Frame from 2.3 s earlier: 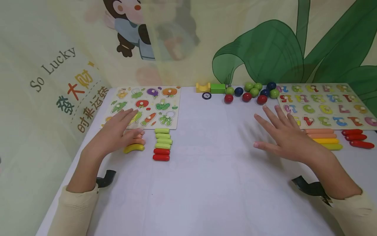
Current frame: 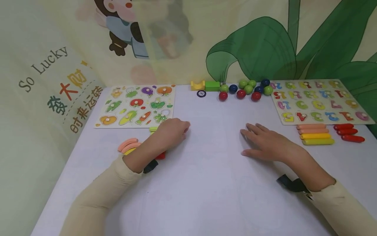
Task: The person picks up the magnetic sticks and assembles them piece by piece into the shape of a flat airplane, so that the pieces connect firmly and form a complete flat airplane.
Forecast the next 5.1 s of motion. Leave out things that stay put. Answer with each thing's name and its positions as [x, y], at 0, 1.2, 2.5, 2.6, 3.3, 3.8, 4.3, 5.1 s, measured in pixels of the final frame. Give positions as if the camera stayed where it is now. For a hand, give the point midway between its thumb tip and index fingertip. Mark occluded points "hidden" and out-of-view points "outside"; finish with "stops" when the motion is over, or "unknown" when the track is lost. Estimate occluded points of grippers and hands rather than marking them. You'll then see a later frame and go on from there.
pink curved magnetic stick: [127, 142] [127, 136] [181, 149] [183, 147] stops
left hand: [186, 134] [130, 140] [182, 162] [184, 161] stops
right hand: [241, 143] [240, 143] [187, 125] [185, 125] [187, 125] [192, 125] [190, 128] [191, 129]

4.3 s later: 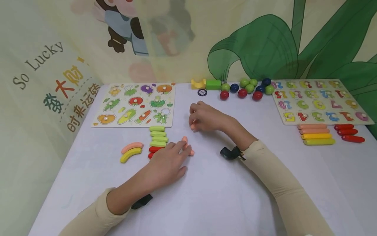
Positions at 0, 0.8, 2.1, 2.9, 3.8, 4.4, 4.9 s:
pink curved magnetic stick: [193, 125] [196, 126] [184, 129] stops
left hand: [188, 160] [188, 161] [189, 159] [189, 162] [189, 164] [173, 161] [141, 150]
right hand: [191, 128] [192, 128] [187, 125] [189, 125] [189, 125] [186, 124] [165, 153]

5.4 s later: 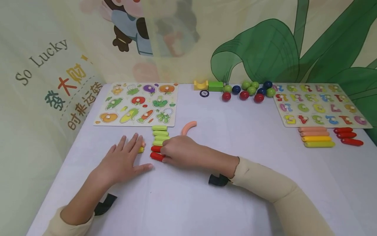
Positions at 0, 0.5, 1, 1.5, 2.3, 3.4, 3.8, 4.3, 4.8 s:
short red magnetic stick: [157, 157] [157, 161] [199, 159] [205, 146] [206, 145] [212, 156] [208, 145] stops
right hand: [163, 161] [163, 162] [204, 161] [211, 149] [202, 147] [215, 156] [209, 148] [190, 144] [160, 158]

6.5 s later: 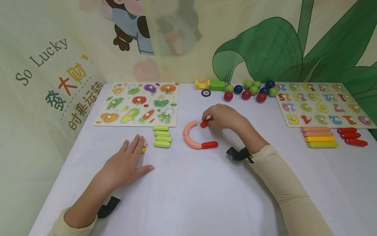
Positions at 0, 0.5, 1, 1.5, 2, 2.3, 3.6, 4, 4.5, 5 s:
pink curved magnetic stick: [188, 126] [188, 126] [188, 126] [191, 130] [196, 128] hidden hidden hidden [194, 126] [193, 127]
red magnetic ball: [228, 96] [228, 96] [228, 96] [228, 96] [228, 96] [229, 96] [218, 122] [219, 119] [221, 124] [221, 124]
right hand: [205, 124] [203, 122] [197, 125] [199, 128] [229, 100] [227, 97] [213, 130] [213, 126] [228, 92] [235, 93]

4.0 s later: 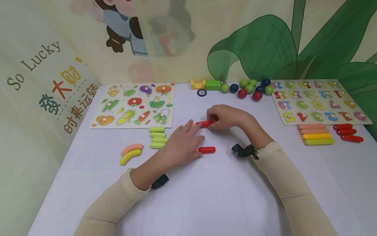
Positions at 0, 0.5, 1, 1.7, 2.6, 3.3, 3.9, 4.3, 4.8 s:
dark blue magnetic ball: [234, 88] [233, 90] [231, 91] [224, 144] [221, 146] [220, 151] stops
left hand: [202, 149] [202, 153] [200, 154] [201, 153] [201, 153] [201, 156] [203, 159] [195, 174] unknown
right hand: [208, 126] [223, 92] [230, 92] [220, 145] [214, 153] [219, 146] [224, 137] [219, 120] [175, 121]

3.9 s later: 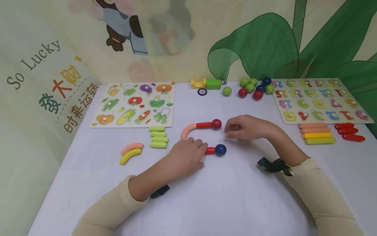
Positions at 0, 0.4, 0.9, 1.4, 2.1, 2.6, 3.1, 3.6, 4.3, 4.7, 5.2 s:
short light green magnetic stick: [157, 128] [157, 128] [157, 128] [155, 129] [172, 109] [217, 109] [216, 111] stops
short light green magnetic stick: [158, 134] [158, 134] [158, 134] [158, 134] [158, 134] [158, 134] [158, 134] [158, 134] [158, 134] [157, 134] [163, 128]
left hand: [203, 158] [195, 173] unknown
right hand: [225, 136] [219, 120] [175, 121] [153, 131] [171, 114] [214, 105] [215, 107] [215, 107] [179, 119] [153, 134] [162, 131]

